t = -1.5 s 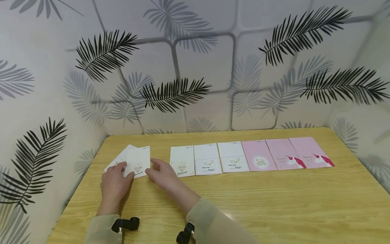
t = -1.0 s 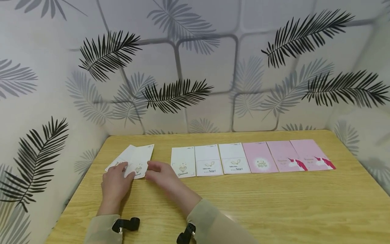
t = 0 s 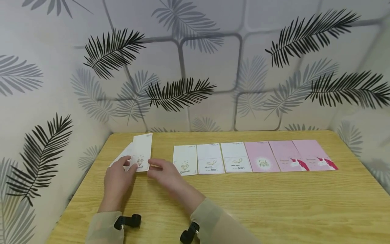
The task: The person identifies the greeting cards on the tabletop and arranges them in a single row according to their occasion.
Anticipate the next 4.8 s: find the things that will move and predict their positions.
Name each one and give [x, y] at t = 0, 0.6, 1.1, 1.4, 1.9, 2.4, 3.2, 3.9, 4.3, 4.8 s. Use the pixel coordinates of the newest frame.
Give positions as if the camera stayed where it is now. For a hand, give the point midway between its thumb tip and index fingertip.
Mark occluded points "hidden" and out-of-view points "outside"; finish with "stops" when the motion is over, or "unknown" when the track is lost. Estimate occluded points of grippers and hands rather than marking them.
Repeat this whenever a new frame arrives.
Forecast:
cream greeting card with gold heart design: [141, 152] [152, 147] [158, 152] [158, 156] [159, 157] [159, 160] stops
left hand: [139, 159] [147, 149] [152, 153] [153, 155] [153, 157] [154, 160] stops
right hand: [152, 163] [166, 158] [170, 160] [170, 161] [169, 162] [169, 163] [168, 166] [165, 169] stops

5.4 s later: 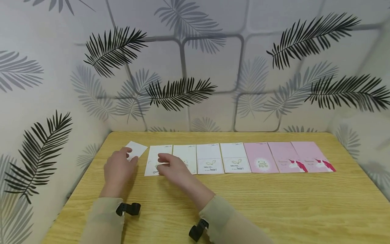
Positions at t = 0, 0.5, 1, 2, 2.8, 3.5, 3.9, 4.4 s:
left hand: [139, 152] [128, 150] [126, 150] [128, 159] [118, 152] [123, 154] [127, 155] [128, 156]
right hand: [162, 158] [157, 155] [152, 158] [150, 160] [147, 162] [143, 165] stops

